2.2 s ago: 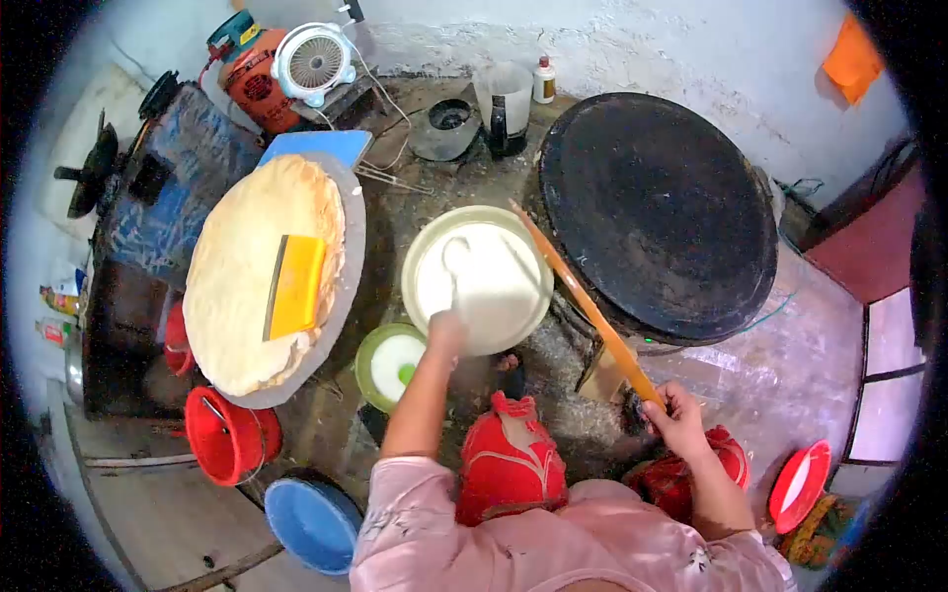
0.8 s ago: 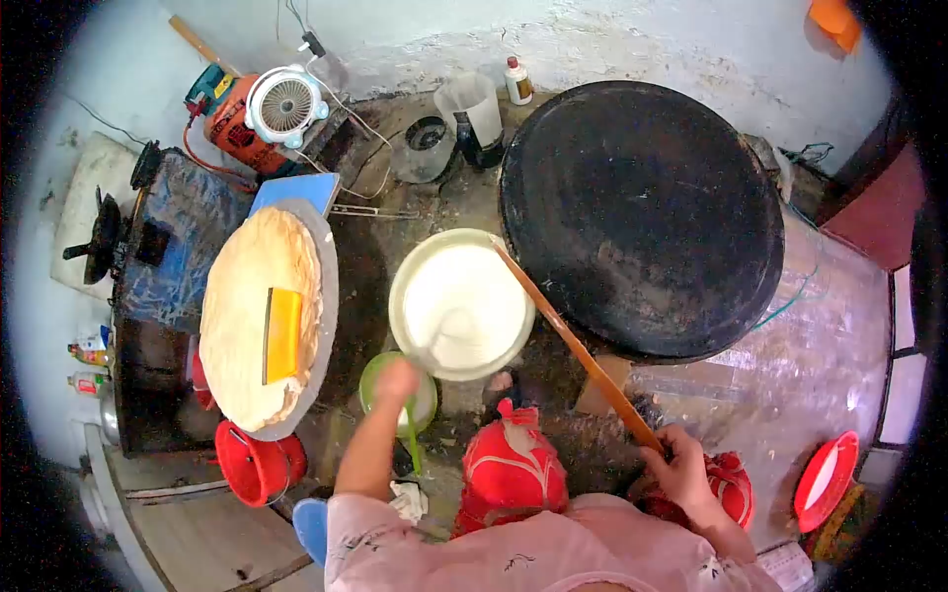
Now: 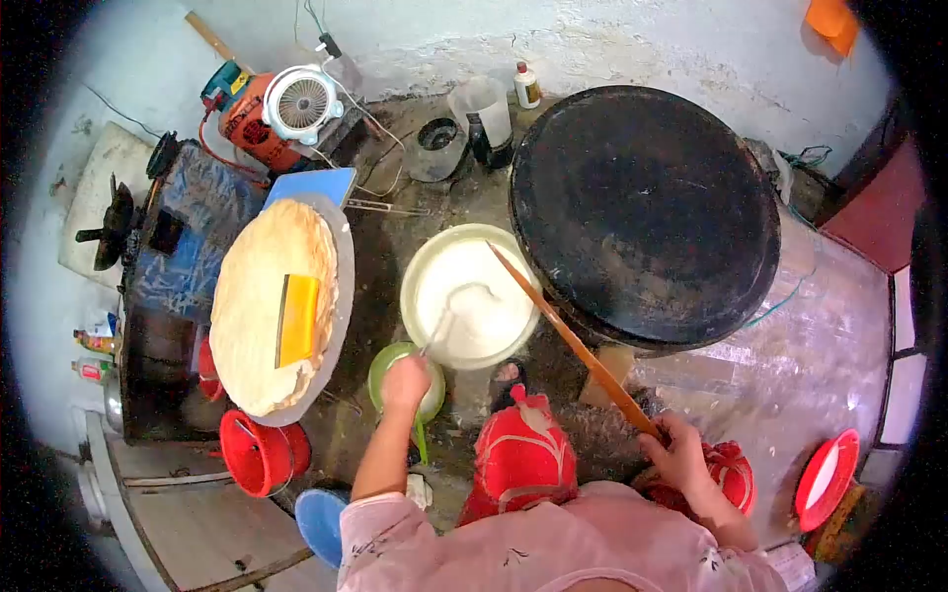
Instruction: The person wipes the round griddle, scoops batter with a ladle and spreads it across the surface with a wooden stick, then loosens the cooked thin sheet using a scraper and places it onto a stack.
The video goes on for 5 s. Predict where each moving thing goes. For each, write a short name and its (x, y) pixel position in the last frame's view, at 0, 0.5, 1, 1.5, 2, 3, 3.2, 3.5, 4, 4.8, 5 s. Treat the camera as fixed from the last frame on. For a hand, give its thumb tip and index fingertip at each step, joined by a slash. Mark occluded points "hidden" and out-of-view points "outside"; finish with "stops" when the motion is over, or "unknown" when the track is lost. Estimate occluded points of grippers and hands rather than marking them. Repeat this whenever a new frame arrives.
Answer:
metal ladle: (443, 326) (473, 347) (463, 315) (479, 350) (466, 314) (422, 334) (405, 317) (463, 341) (403, 304) (538, 191) (543, 212)
long flat wooden stick: (575, 343) (572, 349) (569, 348) (573, 345) (575, 342) (586, 311) (589, 302) (600, 315) (621, 319) (641, 232) (627, 245)
left hand: (430, 366)/(427, 367) (456, 379)/(454, 380) (456, 349)/(455, 352) (473, 372)/(475, 376) (453, 360)/(450, 362) (406, 377)/(425, 378) (387, 372)/(410, 369) (453, 366)/(466, 364) (391, 356)/(408, 348) (538, 224)/(547, 227) (553, 248)/(554, 236)
right hand: (642, 441)/(649, 430) (638, 442)/(648, 431) (634, 442)/(644, 429) (640, 437)/(648, 426) (637, 440)/(645, 429) (661, 416)/(656, 416) (658, 418)/(651, 416) (655, 439)/(661, 423) (692, 407)/(694, 383) (695, 313)/(696, 281) (679, 306)/(674, 277)

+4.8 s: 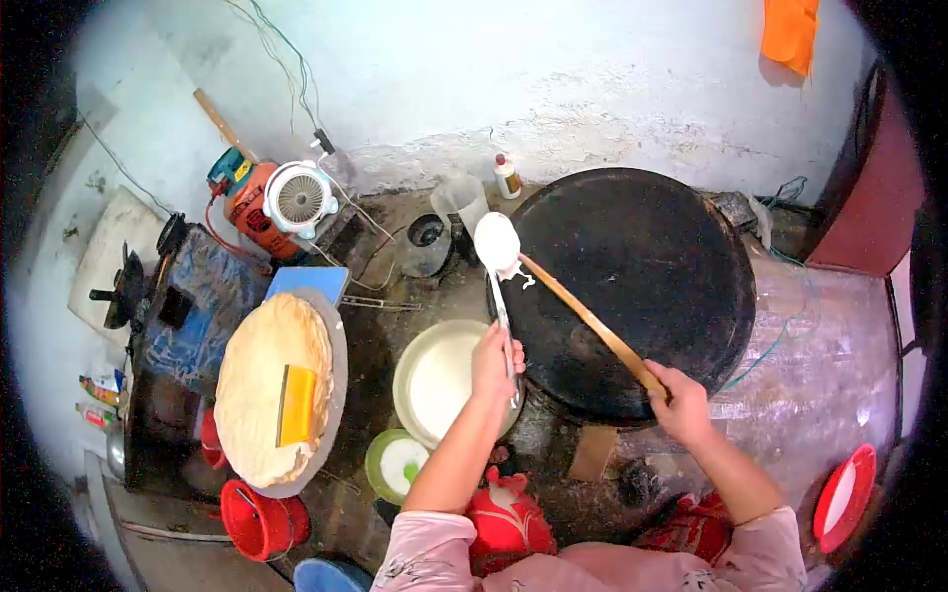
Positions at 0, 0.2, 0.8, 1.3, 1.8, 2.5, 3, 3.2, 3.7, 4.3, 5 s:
metal ladle: (499, 296) (509, 312) (508, 291) (486, 227) (450, 322) (443, 417) (444, 419) (445, 419) (441, 424) stops
long flat wooden stick: (595, 324) (586, 336) (598, 326) (579, 301) (552, 293) (546, 281) (603, 248) (591, 235) (624, 243) (642, 226) (681, 242)
left hand: (501, 326)/(509, 328) (518, 345)/(521, 333) (511, 323)/(515, 317) (479, 262)/(499, 242) (437, 380)/(455, 359) (437, 452)/(451, 439) (436, 453)/(447, 442) (438, 454)/(448, 442) (435, 456)/(446, 444) (437, 455)/(434, 458) (427, 455)/(427, 460)
right hand: (654, 391)/(652, 363) (640, 386)/(633, 361) (654, 376)/(647, 353) (626, 335)/(608, 310) (607, 338)/(595, 315) (596, 331)/(586, 307) (630, 299)/(626, 275) (624, 288)/(618, 260) (643, 301)/(644, 272) (658, 295)/(660, 269) (687, 313)/(698, 281)

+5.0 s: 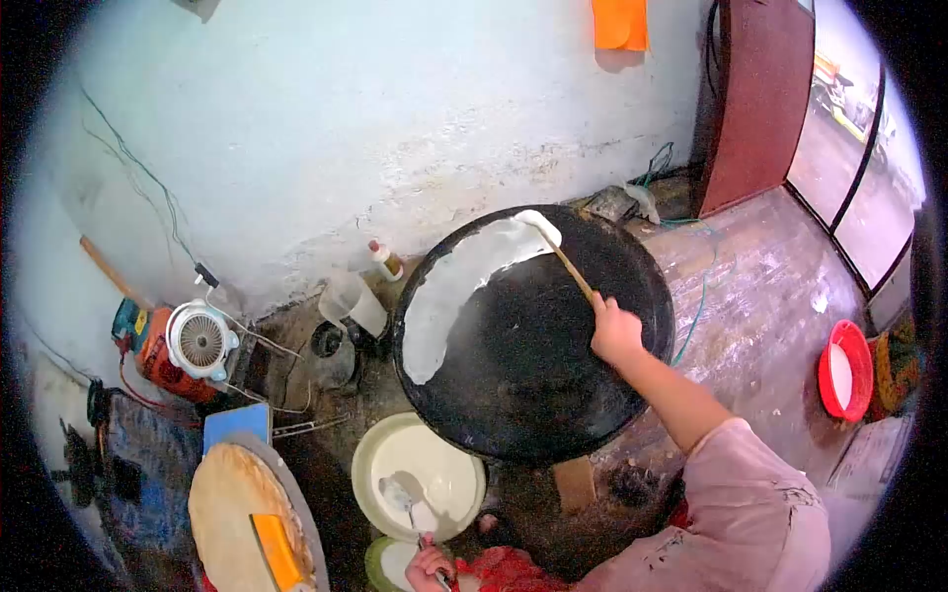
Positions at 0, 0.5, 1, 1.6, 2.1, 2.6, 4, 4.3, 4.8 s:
metal ladle: (410, 518) (403, 532) (395, 533) (409, 510) (399, 517) (396, 531) (404, 566) (404, 574) (391, 578)
long flat wooden stick: (569, 265) (598, 281) (595, 254) (572, 276) (547, 302) (533, 314) (558, 370) (539, 453) (424, 430)
left hand: (419, 553)/(421, 558) (413, 553)/(411, 562) (412, 575)/outside (423, 565)/(440, 572) (423, 567)/(423, 564) (418, 575)/(430, 564) outside/(426, 580) outside/(425, 586) outside
right hand: (600, 327)/(599, 293) (631, 331)/(630, 312) (627, 279)/(620, 264) (623, 296)/(615, 288) (584, 322)/(575, 316) (575, 332)/(571, 325) (602, 400)/(596, 390) (593, 480)/(584, 462) (467, 486)/(454, 453)

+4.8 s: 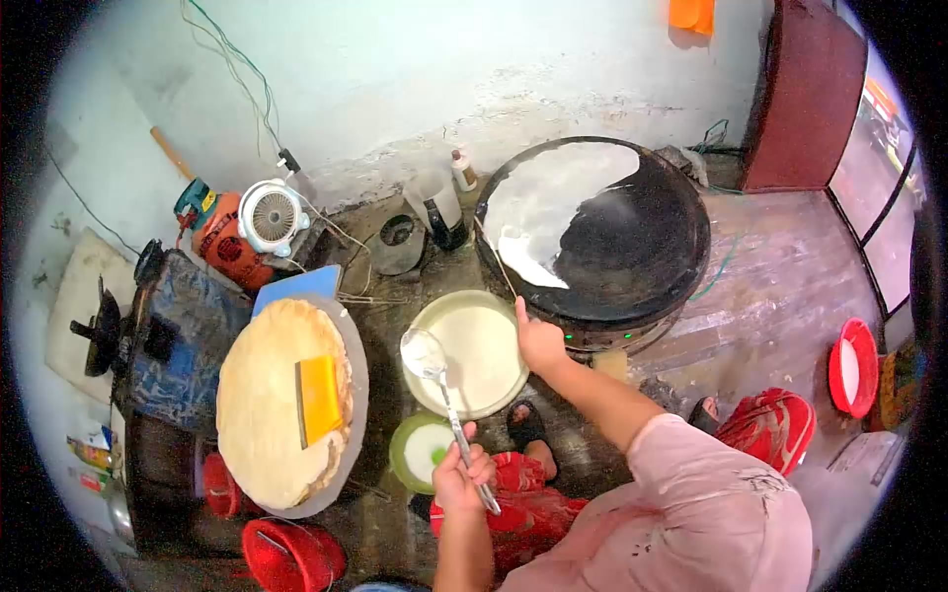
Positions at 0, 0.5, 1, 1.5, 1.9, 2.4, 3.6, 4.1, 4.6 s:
metal ladle: (449, 407) (445, 412) (450, 417) (462, 409) (472, 405) (488, 398) (530, 342) (531, 332) (524, 331)
long flat wooden stick: (504, 274) (529, 291) (588, 296) (587, 306) (599, 325) (668, 301) (683, 229) (706, 200) (694, 179)
left hand: (450, 443)/(468, 427) (444, 447)/(462, 431) (449, 449)/(467, 432) (460, 441)/(478, 426) (468, 434)/(488, 421) (483, 427)/(503, 413) (528, 369)/(542, 355) (536, 358)/(542, 347) (522, 356)/(537, 348)
right hand: (530, 334)/(525, 299) (541, 352)/(543, 315) (595, 375)/(602, 332) (619, 376)/(617, 335) (633, 371)/(628, 345) (699, 344)/(691, 321) (719, 248)/(709, 238) (726, 214)/(714, 206) (718, 196)/(704, 180)

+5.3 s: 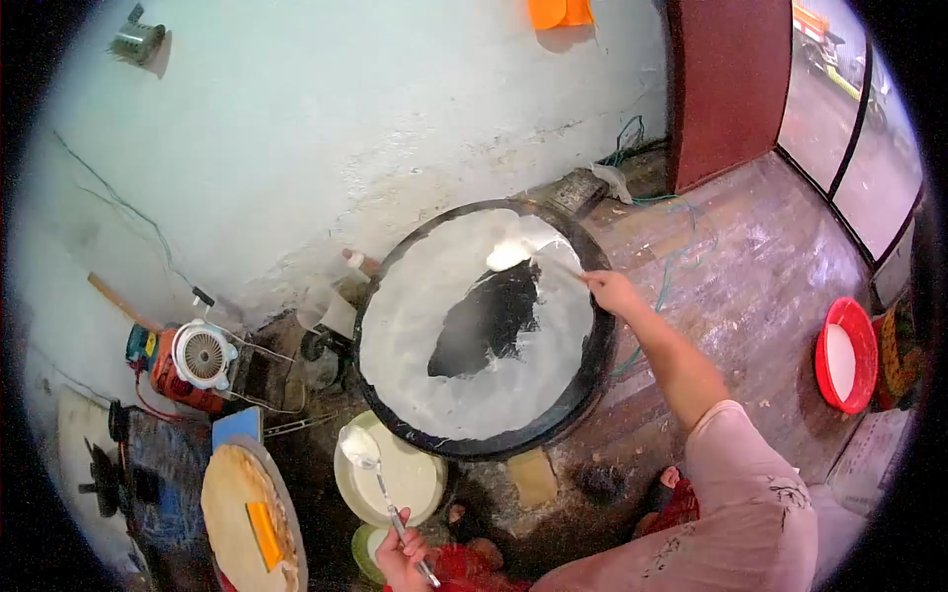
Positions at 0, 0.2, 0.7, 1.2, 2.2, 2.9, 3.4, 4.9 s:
metal ladle: (385, 497) (385, 505) (376, 522) (374, 523) (373, 531) (375, 527) (379, 528) (399, 529)
long flat wooden stick: (554, 263) (527, 296) (511, 325) (505, 334) (521, 402) (527, 377) (605, 319) (546, 408)
left hand: (390, 528)/(401, 512) (391, 534)/(403, 521) (379, 546)/(391, 532) (378, 551)/(393, 536) (377, 557)/(391, 544) (381, 554)/(394, 541) (383, 554)/(397, 540) (401, 565)/(417, 560)
right hand: (587, 282)/(582, 276) (561, 312)/(555, 309) (550, 342)/(544, 335) (550, 359)/(546, 350) (554, 432)/(538, 415) (583, 416)/(575, 392) (617, 346)/(616, 324) (568, 454)/(566, 440)

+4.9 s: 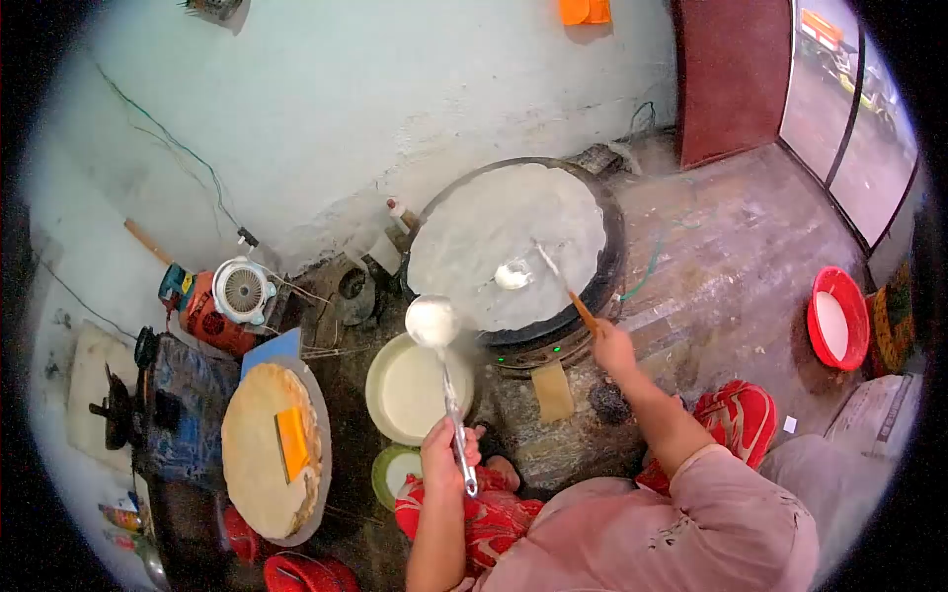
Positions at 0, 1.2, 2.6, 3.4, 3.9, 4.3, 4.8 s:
metal ladle: (447, 385) (383, 333) (430, 428) stops
long flat wooden stick: (570, 293) (504, 398) (585, 307) (593, 294) (537, 301) (478, 308) (450, 269)
left hand: (447, 418)/(462, 414) (372, 377)/(389, 354) (437, 514)/(442, 513) (449, 519)/(457, 512) (448, 509)/(453, 508) (448, 517)/(448, 513) (452, 524)/(457, 524)
right hand: (588, 334)/(586, 324) (530, 393)/(525, 380) (609, 336)/(603, 325) (611, 316)/(606, 305) (567, 368)/(565, 333) (523, 344)/(518, 325) (471, 290)/(465, 278)

